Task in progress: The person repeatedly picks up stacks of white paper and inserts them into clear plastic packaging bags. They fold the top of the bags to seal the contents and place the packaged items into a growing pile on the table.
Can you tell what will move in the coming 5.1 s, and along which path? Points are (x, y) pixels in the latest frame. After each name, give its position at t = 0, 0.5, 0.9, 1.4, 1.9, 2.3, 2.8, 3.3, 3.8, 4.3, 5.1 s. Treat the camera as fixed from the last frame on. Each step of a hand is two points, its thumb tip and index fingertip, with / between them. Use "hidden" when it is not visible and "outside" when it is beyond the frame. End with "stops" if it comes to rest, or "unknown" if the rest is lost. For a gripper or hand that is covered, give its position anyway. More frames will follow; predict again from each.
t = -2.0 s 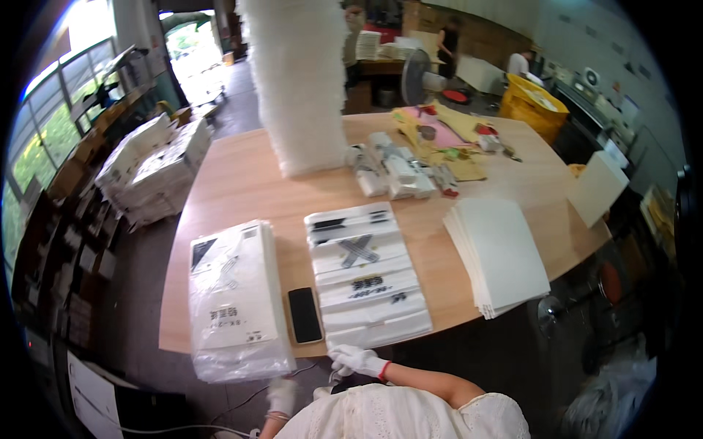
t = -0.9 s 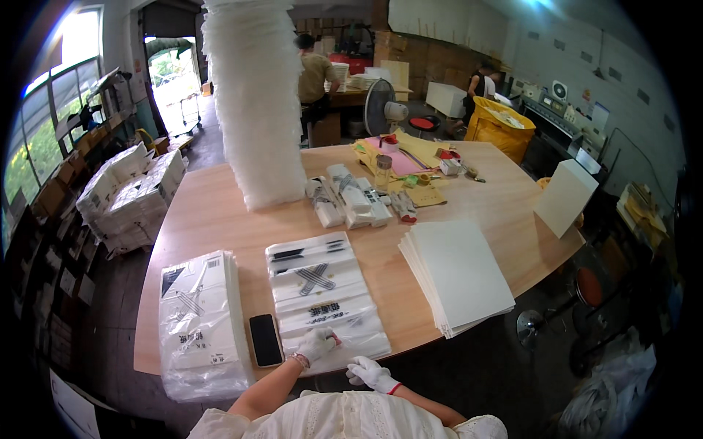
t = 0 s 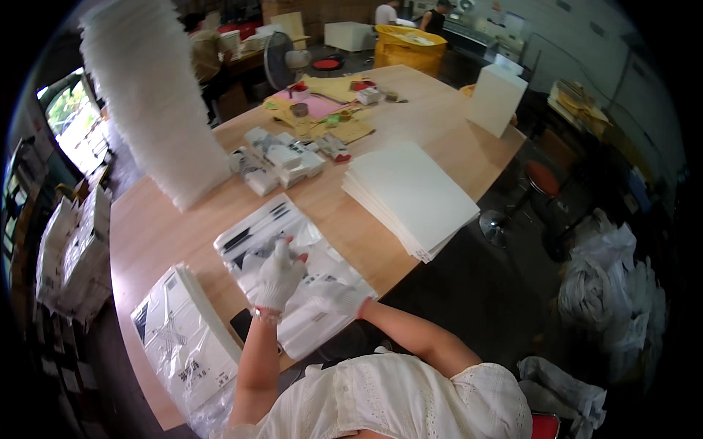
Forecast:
clear printed plastic bag: (288, 267) (297, 268) (297, 268) (297, 268) (302, 255) (294, 264) (342, 304) (335, 290) (179, 367) (191, 354) (191, 354)
stack of white paper: (413, 198) (416, 190) (400, 261) (384, 263) (322, 291) (329, 301) (342, 304) (334, 288) (174, 361) (188, 348) (188, 348)
clear printed plastic bag: hidden hidden hidden hidden hidden (266, 286) (266, 286) (266, 286) (266, 286) (266, 286) (291, 272)
left hand: (301, 264)/(290, 243) (360, 300)/(359, 287) (371, 298)/(372, 288) (296, 271)/(283, 253) (335, 305)/(338, 290) (301, 319)/(298, 305) (341, 377)/(335, 367) (344, 358)/(341, 355) (186, 427)/(185, 425) (324, 340)/(318, 332) (321, 317)/(319, 315)
right hand: (313, 296)/(307, 296) (430, 227)/(428, 212) (432, 272)/(431, 267) (401, 311)/(400, 294) (356, 278)/(362, 274) (354, 261)/(354, 247) (406, 320)/(402, 297) (409, 307)/(404, 305) (249, 385)/(250, 389) (366, 319)/(361, 315) (368, 315)/(362, 311)

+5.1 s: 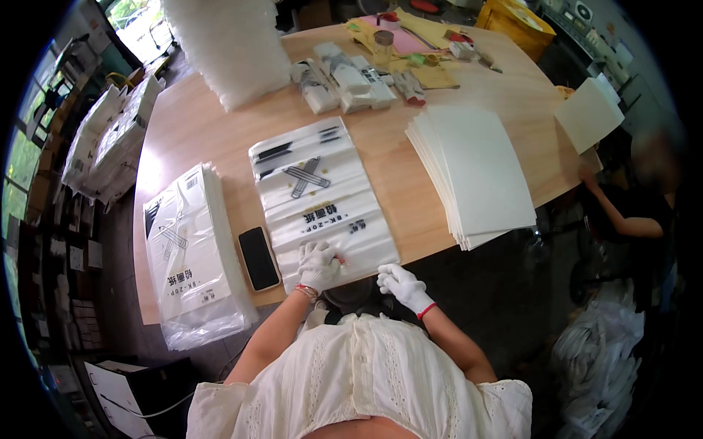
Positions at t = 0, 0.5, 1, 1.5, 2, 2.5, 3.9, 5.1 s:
clear printed plastic bag: (321, 205) (311, 204) (315, 202) (321, 206) (321, 206) (319, 204) (353, 246) (193, 254)
stack of white paper: (478, 173) (478, 173) (478, 173) (483, 171) (448, 229) (371, 238) (351, 241) (193, 247)
clear printed plastic bag: hidden hidden hidden hidden hidden (279, 229) (279, 229) (320, 205)
left hand: (336, 261)/(335, 257) (280, 196)/(283, 203) (321, 213)/(315, 186) (414, 266)/(420, 260) (408, 299)/(410, 256) (373, 242)/(369, 215) (317, 324)/(322, 321) (334, 259)/(333, 256)
right hand: (383, 277)/(380, 270) (354, 240)/(362, 233) (364, 250)/(360, 243) (481, 209)/(481, 203) (455, 266)/(445, 250) (396, 273)/(398, 263) (403, 287)/(398, 277) (404, 292)/(400, 283)

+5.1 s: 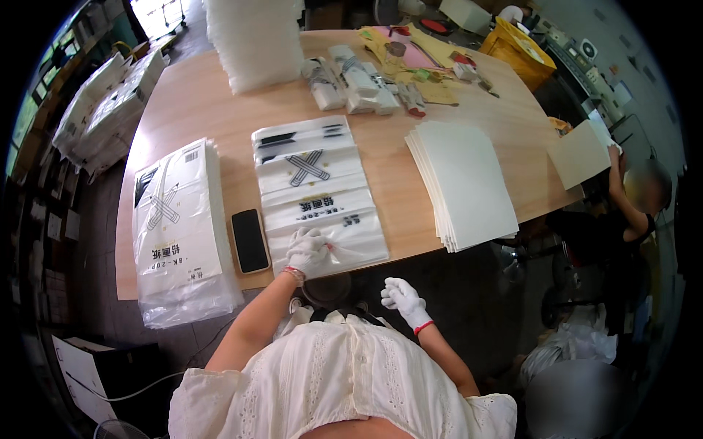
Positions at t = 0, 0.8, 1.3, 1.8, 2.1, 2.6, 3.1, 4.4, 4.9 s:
clear printed plastic bag: (319, 195) (322, 186) (335, 196) (325, 195) (325, 195) (329, 194) (337, 187) (168, 236) (181, 229)
stack of white paper: (467, 182) (467, 182) (474, 187) (447, 236) (436, 227) (366, 252) (350, 239) (166, 227) (181, 221)
left hand: (326, 250)/(324, 247) (325, 186)/(330, 174) (322, 205)/(322, 183) (399, 258)/(398, 255) (396, 298)/(404, 268) (378, 238)/(381, 217) (307, 232)/(299, 215) (136, 299)/(135, 292) (304, 290)/(305, 280)
right hand: (390, 289)/(386, 281) (314, 217)/(317, 205) (457, 249)/(473, 221) (431, 286)/(433, 279) (416, 266)/(409, 255) (385, 275)/(390, 272) (393, 226)/(402, 208) (227, 290)/(220, 291) (348, 285)/(345, 278)

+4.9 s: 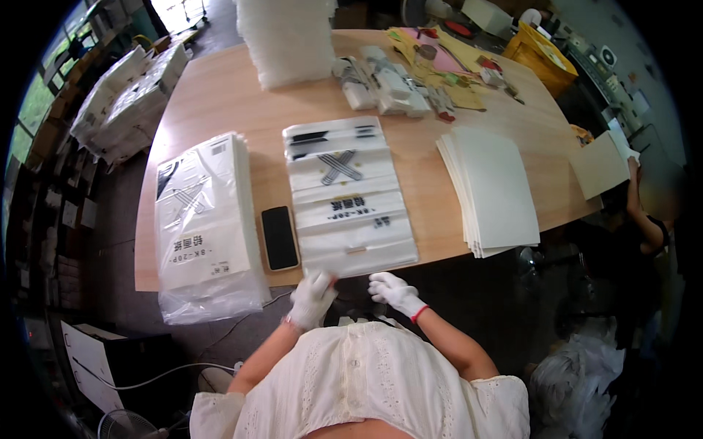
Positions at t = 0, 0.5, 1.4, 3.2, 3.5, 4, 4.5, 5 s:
clear printed plastic bag: (348, 198) (348, 198) (340, 188) (349, 190) (385, 188) (367, 199) (372, 225) (263, 203)
stack of white paper: (494, 189) (494, 189) (494, 189) (452, 229) (400, 243) (370, 255) (374, 218) (262, 194)
left hand: (331, 288)/(332, 279) (359, 279)/(352, 267) (325, 173)/(328, 171) (363, 184)/(363, 164) (422, 256)/(433, 235) (320, 246)/(317, 235) (318, 307)/(323, 301) (207, 310)/(220, 311)
right hand: (374, 285)/(371, 278) (415, 294)/(412, 287) (375, 227)/(381, 220) (435, 291)/(441, 279) (416, 264)/(422, 250) (415, 247)/(424, 223) (428, 299)/(432, 280) (328, 262)/(323, 247)

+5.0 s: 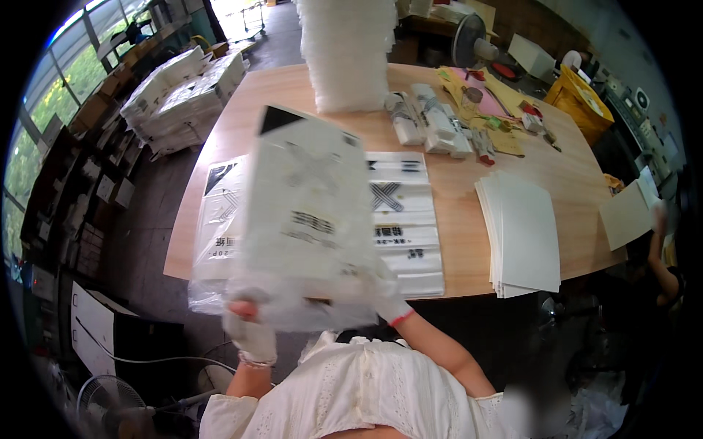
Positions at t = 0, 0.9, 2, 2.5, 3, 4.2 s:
clear printed plastic bag: (308, 219) (248, 229) stops
stack of white paper: (308, 211) (249, 222) stops
clear printed plastic bag: (401, 223) (386, 224) (391, 219) (386, 223) (386, 223) (387, 213)
stack of white paper: (523, 233) (523, 233) (523, 233) (540, 234) (493, 270) (396, 266)
left hand: (241, 304)/(252, 307) (384, 274)/(384, 273) (387, 220)/(388, 201) (464, 298)/(471, 292) (440, 321)/(454, 292) (399, 270)/(408, 259)
right hand: (359, 283)/(356, 269) (437, 312)/(433, 310) (432, 269)/(431, 258) (516, 269)/(517, 265) (481, 304)/(469, 293) (432, 245)/(442, 227)

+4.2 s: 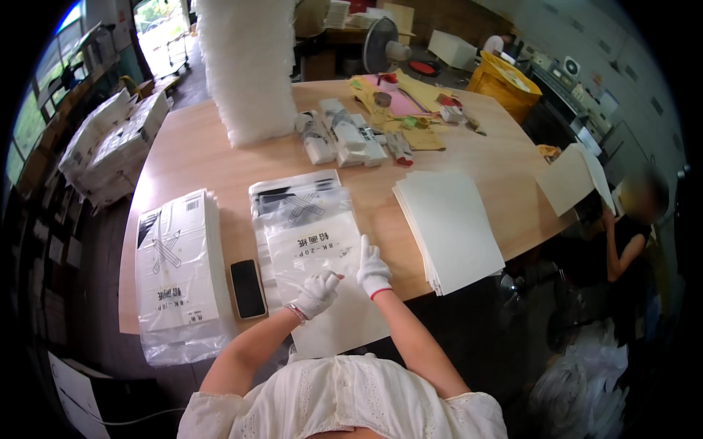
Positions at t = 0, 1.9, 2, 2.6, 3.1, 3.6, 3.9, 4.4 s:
clear printed plastic bag: (310, 236) (180, 275) stops
stack of white paper: (330, 285) (180, 267) stops
clear printed plastic bag: (280, 192) (280, 192) (280, 192) (309, 246) (308, 242) (320, 244) (313, 246) (313, 246)
stack of white paper: (454, 228) (454, 228) (454, 228) (454, 228) (454, 228) (454, 228) (456, 227) (412, 272)
left hand: (333, 289)/(338, 277) (180, 359)/(181, 352) (239, 357)/(240, 353) (311, 289)/(313, 288) (299, 230)/(305, 225) (303, 245)/(302, 224) (384, 301)/(392, 295) (375, 337)/(382, 304)
right hand: (361, 258)/(368, 239) (271, 334)/(267, 332) (313, 330)/(309, 326) (343, 314)/(339, 312) (306, 268)/(309, 258) (437, 295)/(450, 265) (448, 279)/(450, 274) (408, 308)/(403, 298)

